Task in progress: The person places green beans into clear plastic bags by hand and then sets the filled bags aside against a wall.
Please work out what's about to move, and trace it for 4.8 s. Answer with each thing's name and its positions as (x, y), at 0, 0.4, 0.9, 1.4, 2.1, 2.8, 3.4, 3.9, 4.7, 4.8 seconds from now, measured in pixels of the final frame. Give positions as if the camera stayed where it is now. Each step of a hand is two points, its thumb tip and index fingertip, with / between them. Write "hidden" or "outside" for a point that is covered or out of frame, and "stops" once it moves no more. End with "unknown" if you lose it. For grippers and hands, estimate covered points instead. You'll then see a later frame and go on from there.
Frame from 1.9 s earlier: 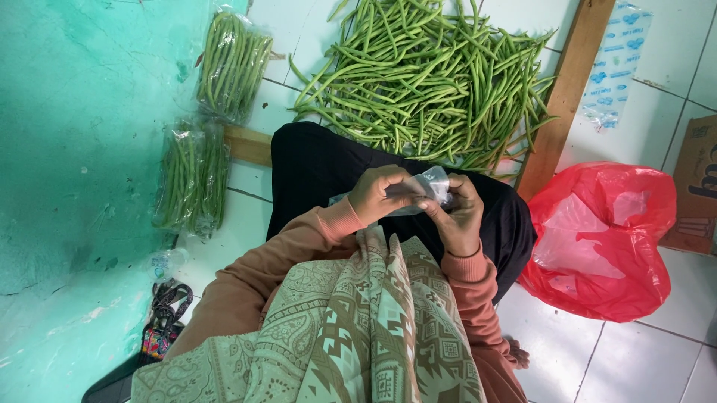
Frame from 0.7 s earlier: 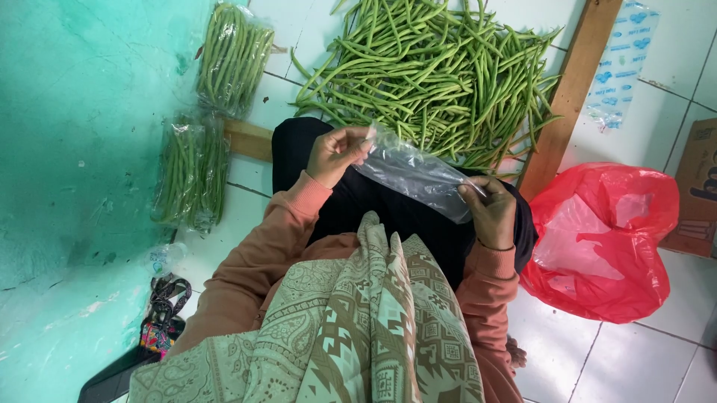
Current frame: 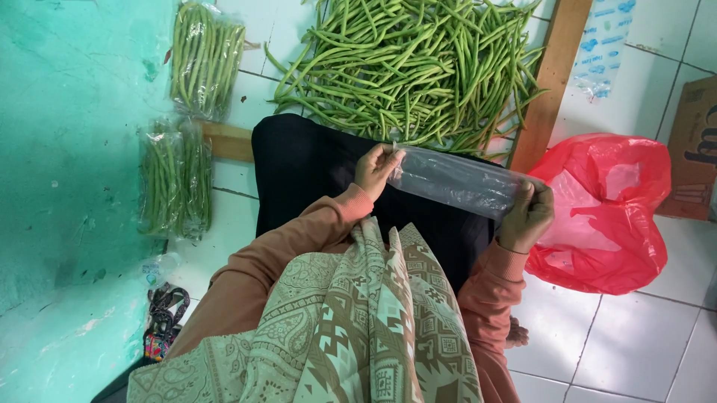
clear plastic bag: (455, 182) (479, 212) (495, 229) (473, 215) (480, 229) (421, 166) (333, 117) (349, 111) (389, 122) (390, 123)
green bean: hidden hidden hidden hidden hidden hidden hidden (498, 68) (534, 147) (522, 146)
left hand: (401, 153)/(400, 155) (430, 178)/(429, 185) (437, 190)/(433, 198) (434, 188)/(428, 192) (452, 225)/(443, 208) (430, 179)/(430, 135) (322, 118)/(325, 114) (334, 114)/(336, 110) (371, 130)/(370, 123) (373, 132)/(371, 124)
right hand: (533, 181)/(523, 183) (539, 217)/(538, 222) (429, 221)/(450, 189) (493, 215)/(512, 191) (525, 228)/(523, 231) (432, 171)/(440, 171) (470, 102)/(460, 93) (516, 80)/(519, 76) (632, 200)/(613, 184) (611, 194)/(595, 178)

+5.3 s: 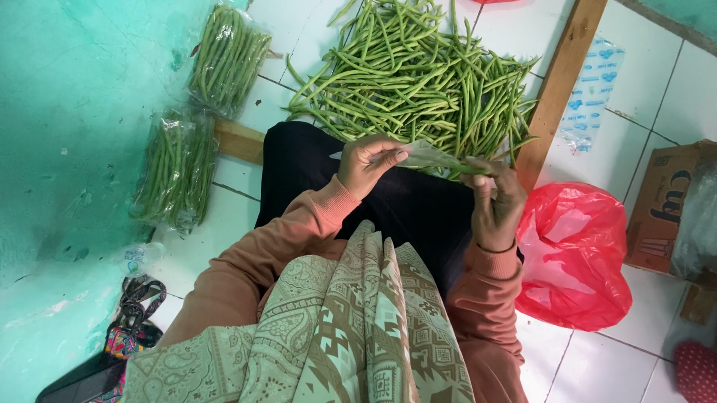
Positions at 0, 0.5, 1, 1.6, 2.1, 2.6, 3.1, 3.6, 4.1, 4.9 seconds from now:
clear plastic bag: (423, 157) (385, 136) (376, 127) (393, 140) (408, 160) (412, 168) (406, 167) (406, 161) (388, 143) (393, 143)
green bean: hidden hidden hidden (472, 146) (550, 179) (510, 184) (445, 179) (431, 166) hidden hidden
left hand: (405, 150)/(407, 146) (367, 134)/(371, 131) (358, 127)/(362, 124) (372, 138)/(376, 135) (390, 155)/(393, 150) (393, 164)/(395, 160) (392, 164)/(393, 158) (388, 159)/(389, 154) (373, 141)/(376, 139) (378, 143)/(379, 139)
right hand: (481, 173)/(471, 161) (426, 141)/(429, 135) (428, 146)/(431, 137) (492, 158)/(494, 147) (534, 181)/(546, 174) (486, 178)/(498, 175) (429, 169)/(434, 159) (428, 164)/(432, 157) (469, 145)/(478, 139) (448, 154)/(454, 150)

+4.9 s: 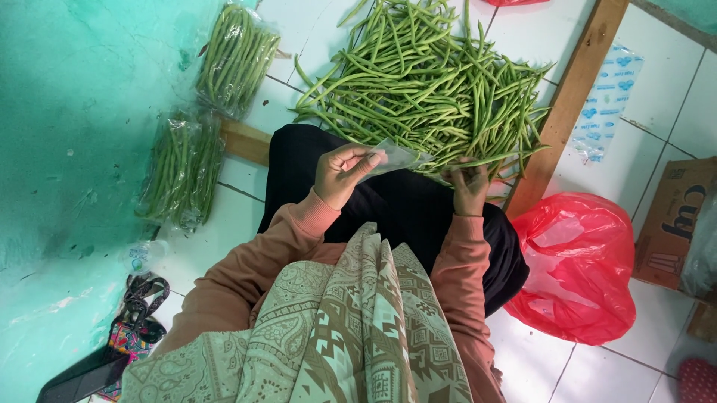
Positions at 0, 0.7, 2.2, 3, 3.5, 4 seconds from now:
clear plastic bag: (397, 157) (402, 176) (397, 172) (396, 149) (395, 158) (392, 159)
green bean: (482, 162) (482, 194) hidden hidden hidden hidden
green bean: hidden hidden hidden hidden (508, 153) (525, 173)
left hand: (381, 156)/(382, 152) (382, 173)/(383, 165) (376, 169)/(376, 162) (378, 152)/(379, 148) (377, 155)/(378, 151) (374, 161)/(378, 156)
right hand: (454, 164)/(460, 160) (449, 187)/(442, 178) (463, 162)/(466, 156) (454, 163)/(466, 150) (519, 177)/(525, 171) (578, 228)/(581, 221)

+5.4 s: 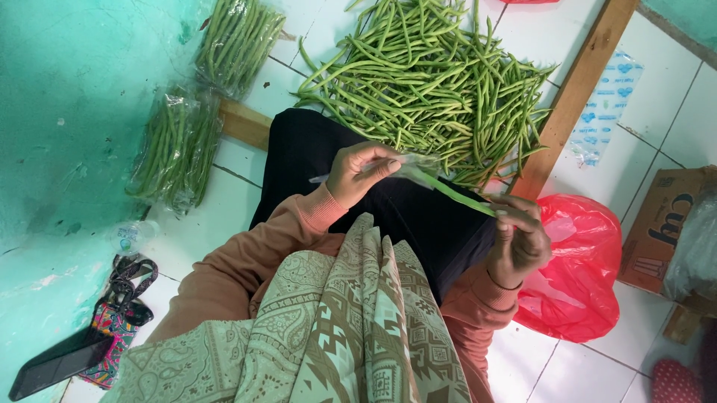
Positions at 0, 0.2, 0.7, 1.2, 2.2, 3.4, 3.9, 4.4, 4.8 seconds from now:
clear plastic bag: (410, 169) (419, 189) (420, 185) (408, 196) (431, 182) (418, 193) (396, 163) (357, 127) (360, 126)
left hand: (400, 163)/(402, 159) (411, 176)/(415, 174) (407, 171)/(411, 169) (395, 158)/(418, 159) (402, 193)/(408, 185) (401, 195)/(403, 185) (393, 183)/(388, 168) (360, 144)/(359, 132) (362, 145)/(362, 131)
right hand: (502, 218)/(496, 216) (475, 208)/(475, 206) (420, 200)/(419, 183) (428, 202)/(426, 197) (512, 193)/(514, 169) (457, 175)/(458, 181) (514, 162)/(512, 157) (471, 152)/(487, 139) (456, 158)/(472, 144)

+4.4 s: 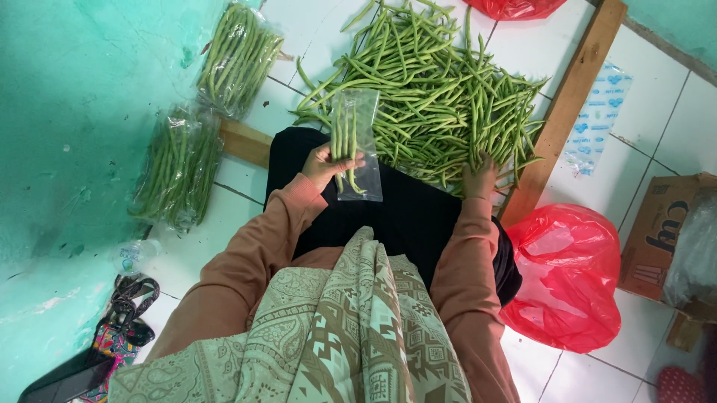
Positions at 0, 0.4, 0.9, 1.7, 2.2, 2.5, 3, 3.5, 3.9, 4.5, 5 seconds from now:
clear plastic bag: (355, 144) (358, 143) (359, 149) (386, 171) (389, 185) (393, 191) (388, 187) (381, 205) (376, 184) (361, 179) (376, 179)
green bean: hidden hidden (427, 148) (527, 198) (495, 203) (449, 204) (411, 190) hidden hidden hidden hidden
left hand: (358, 161)/(357, 149) (360, 161)/(360, 148) (359, 166)/(358, 154) (370, 191)/(369, 178) (369, 198)/(369, 184) (376, 201)/(372, 192) (375, 197)/(374, 188) (384, 227)/(386, 200) (385, 204)/(378, 186) (370, 187)/(365, 173) (379, 196)/(372, 177)
right hand: (467, 164)/(483, 152) (453, 171)/(468, 157) (423, 184)/(428, 168) (625, 262)/(611, 243) (590, 235)/(571, 219) (505, 206)/(481, 200) (412, 192)/(415, 186) (400, 197)/(413, 191) (467, 159)/(474, 163) (435, 194)/(432, 189) (530, 173)/(528, 168)

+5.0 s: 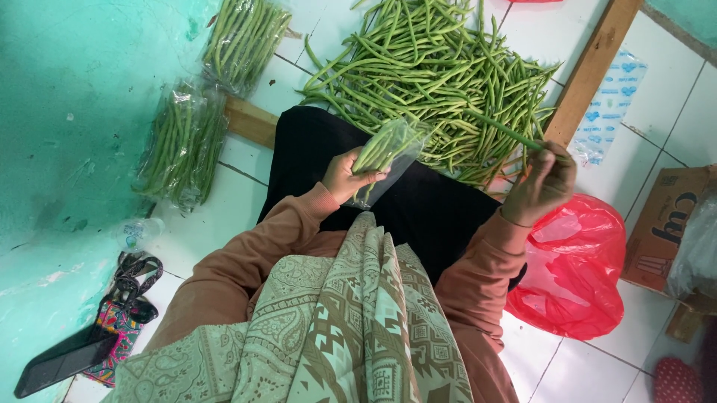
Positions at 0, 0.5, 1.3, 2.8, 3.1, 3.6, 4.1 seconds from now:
clear plastic bag: (389, 159) (391, 162) (403, 172) (370, 152) (376, 155) (387, 158) (391, 164)
green bean: (506, 130) (507, 159) (445, 167) hidden hidden hidden hidden
green bean: hidden hidden hidden hidden hidden (520, 124) (496, 135)
left hand: (392, 176)/(385, 156) (381, 180)/(379, 165) (390, 189)/(388, 169) (381, 165)/(377, 148) (386, 168)/(382, 153) (385, 173)/(380, 157) (383, 179)/(379, 162)
right hand: (550, 154)/(547, 148) (574, 180)/(567, 171) (464, 161)/(476, 153) (452, 142)/(452, 141) (478, 125)/(481, 122) (561, 125)/(559, 122) (559, 131)/(555, 121)

